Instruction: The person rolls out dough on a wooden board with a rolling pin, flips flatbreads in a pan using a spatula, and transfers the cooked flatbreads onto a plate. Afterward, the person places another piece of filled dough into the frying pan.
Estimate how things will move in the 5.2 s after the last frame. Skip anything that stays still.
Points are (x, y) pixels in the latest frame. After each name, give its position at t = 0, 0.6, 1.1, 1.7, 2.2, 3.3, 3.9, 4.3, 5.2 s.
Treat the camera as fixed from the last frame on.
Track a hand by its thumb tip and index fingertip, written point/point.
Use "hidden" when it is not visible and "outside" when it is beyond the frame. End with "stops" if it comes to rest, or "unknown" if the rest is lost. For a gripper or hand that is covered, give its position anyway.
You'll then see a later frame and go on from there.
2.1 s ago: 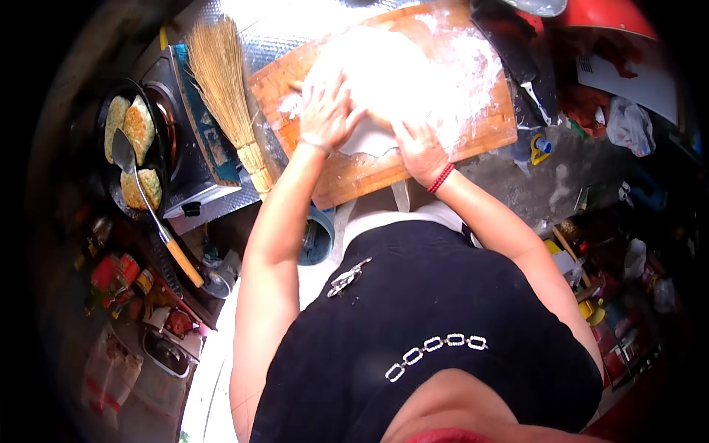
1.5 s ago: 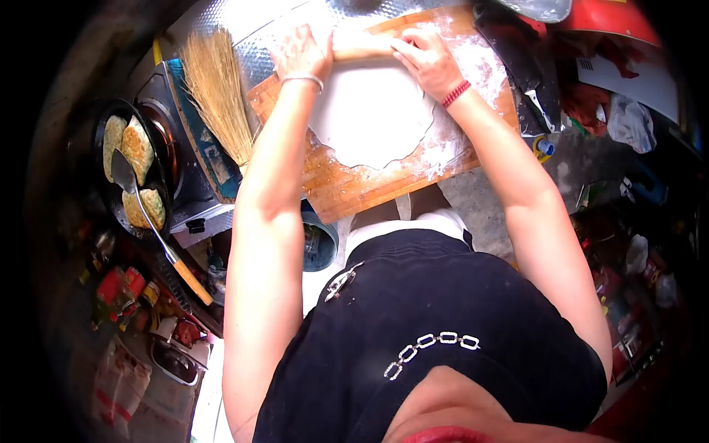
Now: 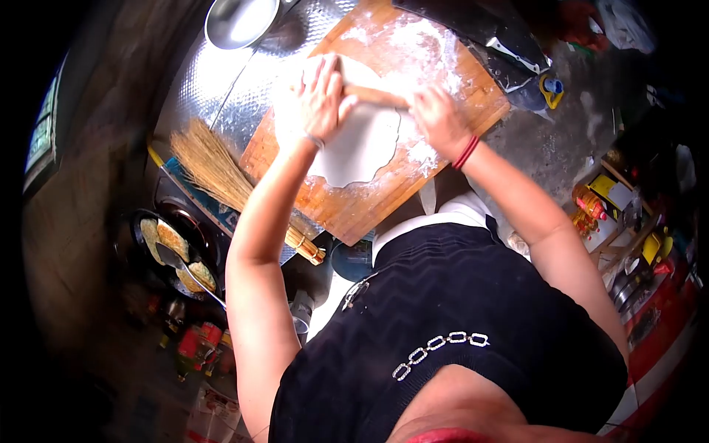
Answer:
wooden rolling pin: (368, 95) (402, 45) (410, 60) (408, 118) (378, 135) (427, 132) (393, 182) (402, 79) (392, 87)
left hand: (357, 93)/(334, 74) (377, 11)/outside (388, 45)/(367, 23) (390, 140)/(361, 129) (356, 157)/(330, 155) (436, 189)/(406, 176) (394, 208)/(366, 200) (350, 203)/(333, 201) (347, 162)/(324, 164)
right hand: (412, 105)/(405, 94) (440, 74)/(435, 56) (449, 75)/(444, 59) (444, 98)/(433, 86) (413, 115)/(403, 107) (465, 111)/(445, 89) (434, 150)/(417, 149) (456, 104)/(444, 84) (451, 125)/(440, 97)

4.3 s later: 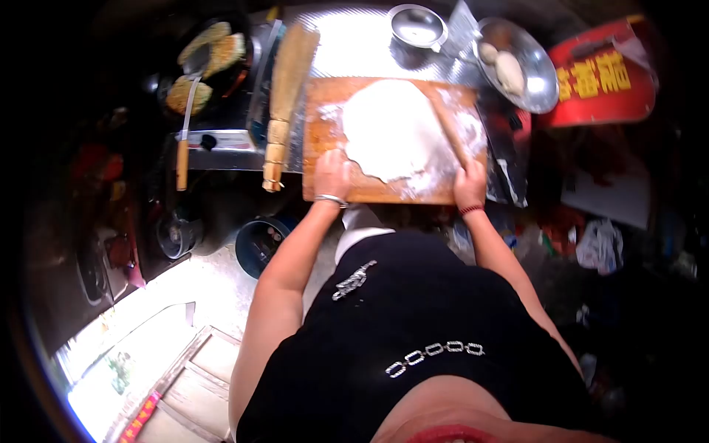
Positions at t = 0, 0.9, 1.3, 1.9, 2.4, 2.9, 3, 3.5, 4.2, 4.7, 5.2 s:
wooden rolling pin: (450, 131) (441, 129) (441, 129) (418, 135) stops
round dough sheet: (391, 128) (391, 129) (375, 142) (362, 143) stops
metal spatula with wooden handle: (186, 120) (186, 120) (186, 120) (186, 120) (186, 120) (186, 120) (187, 121) (200, 94) (206, 99) (232, 64) (217, 76)
golden stuffed flatbread: (225, 53) (225, 53) (225, 53) (225, 53) (225, 53) (225, 53) (225, 53) (225, 53) (206, 55) stops
left hand: (347, 167)/(339, 154) (369, 145)/(354, 134) (355, 168)/(346, 154) (268, 228)/(259, 216) (158, 214)/(158, 216) (152, 176)/(159, 178) (152, 177)/(160, 176) (159, 171)/(166, 175) (156, 172)/(163, 177) (158, 173)/(163, 181) (161, 173)/(167, 178)
right hand: (461, 170)/(465, 153) (448, 179)/(458, 156) (446, 185)/(458, 164) (396, 181)/(394, 166) (214, 171)/(215, 173) (170, 162)/(174, 172) (169, 160)/(173, 167) (171, 133)/(181, 145) (179, 134)/(187, 141) (205, 87)/(221, 86) (192, 81)/(209, 77)

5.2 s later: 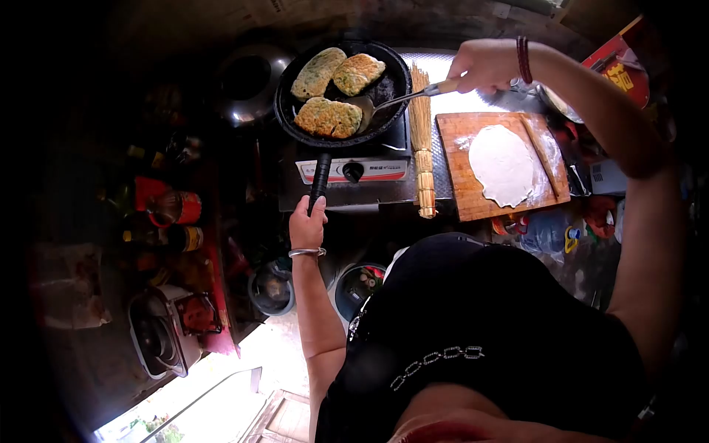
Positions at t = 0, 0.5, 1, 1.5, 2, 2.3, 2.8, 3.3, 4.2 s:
metal spatula with wooden handle: (419, 94) (403, 145) (417, 99) (394, 104) (401, 113) (439, 106) (410, 104) (405, 107) (397, 109)
golden stuffed flatbread: (328, 117) (324, 115) (339, 109) (338, 111) (342, 117) stops
left hand: (322, 197)/(321, 206) (323, 198)/(314, 197) (322, 198)/(309, 197) (322, 198)/(309, 197) (322, 199)/(309, 198) (322, 198)/(311, 198) (323, 200)/(314, 200) (322, 200)/(313, 199) (321, 200)/(306, 196)
right hand: (464, 88)/(467, 90) (436, 163)/(420, 168) (463, 126)/(454, 109) (435, 124)/(423, 105) (448, 131)/(442, 120) (468, 116)/(467, 129) (435, 118)/(442, 125) (422, 122)/(426, 133) (453, 148)/(441, 121)

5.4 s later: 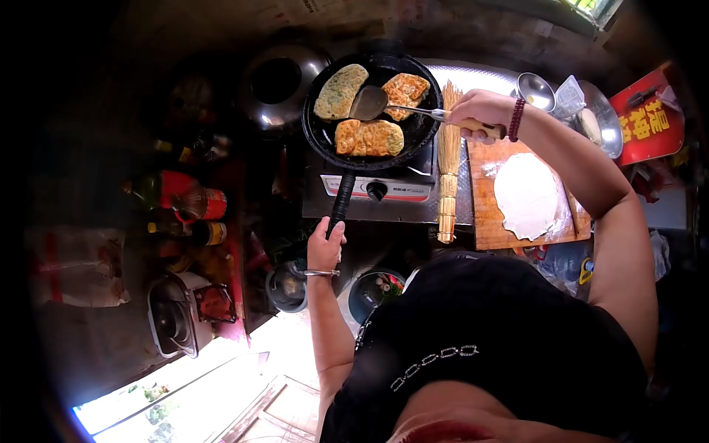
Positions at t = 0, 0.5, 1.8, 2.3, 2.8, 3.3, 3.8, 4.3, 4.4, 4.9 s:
metal spatula with wooden handle: (424, 111) (402, 123) (430, 102) (406, 108) (401, 96) (434, 122) (411, 124) (429, 144) (425, 143) (402, 124)
long stuffed flatbread: (340, 91) (334, 90) (336, 103) (338, 94) (356, 78) (355, 91) (352, 100) (346, 104) stops
left hand: (341, 223)/(339, 224) (341, 222)/(341, 227) (320, 110)/(321, 103) (333, 102)/(329, 98) (288, 83)/(288, 83) (255, 212)/(254, 208) (281, 257)/(287, 255) (312, 280)/(316, 282) (312, 281)/(316, 283) (325, 295)/(327, 295)
right hand: (450, 119)/(459, 128) (420, 133)/(425, 142) (455, 109)/(462, 116) (431, 114)/(432, 121) (447, 124)/(434, 99) (504, 159)/(485, 131) (469, 154)/(450, 129) (495, 167)/(474, 151) (483, 167)/(462, 149) (449, 167)/(438, 143)

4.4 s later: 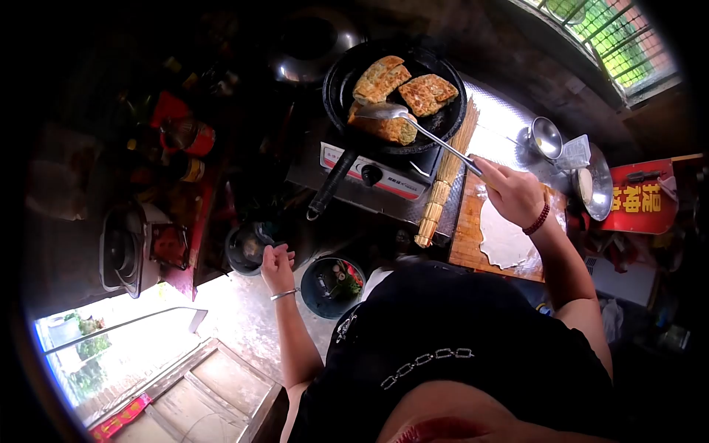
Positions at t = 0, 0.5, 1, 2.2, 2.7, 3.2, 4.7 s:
metal spatula with wooden handle: (441, 143) (425, 118) (402, 141) (404, 134) stops
left hand: (281, 246)/(285, 250) (288, 265)/(290, 266) (298, 300)/(294, 296) (291, 415)/(287, 415) (268, 402)/(264, 401) (232, 387)/(230, 386) (133, 312)/(128, 305)
right hand: (492, 182)/(479, 159) (461, 171)/(458, 145) (420, 175)/(413, 177) (331, 296)/(337, 303) (151, 321)/(152, 319) (127, 271)/(128, 266) (119, 298)/(118, 294)

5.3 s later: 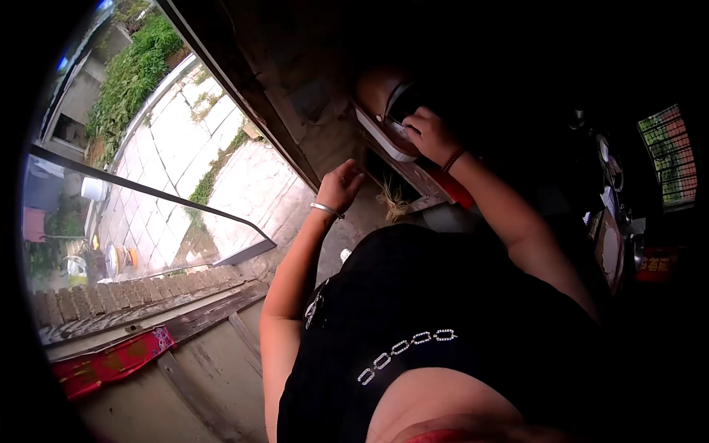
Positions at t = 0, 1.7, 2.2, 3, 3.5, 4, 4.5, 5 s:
pale pink plate: hidden (438, 107) (463, 117) (489, 200) (534, 330) (558, 367) (601, 327) (623, 261)
left hand: (360, 177)/(353, 162) (414, 113)/(426, 126) (416, 96)/(447, 129) (433, 186)/(440, 179) (517, 319)/(528, 301) (563, 350)/(562, 345) (594, 292)/(589, 289) (600, 264)/(599, 265)
right hand: (407, 129)/(407, 125) (448, 75)/(455, 81) (475, 68)/(473, 76) (514, 235)/(524, 232) (536, 358)/(529, 353) (547, 389)/(546, 387) (594, 346)/(592, 343) (620, 274)/(619, 272)

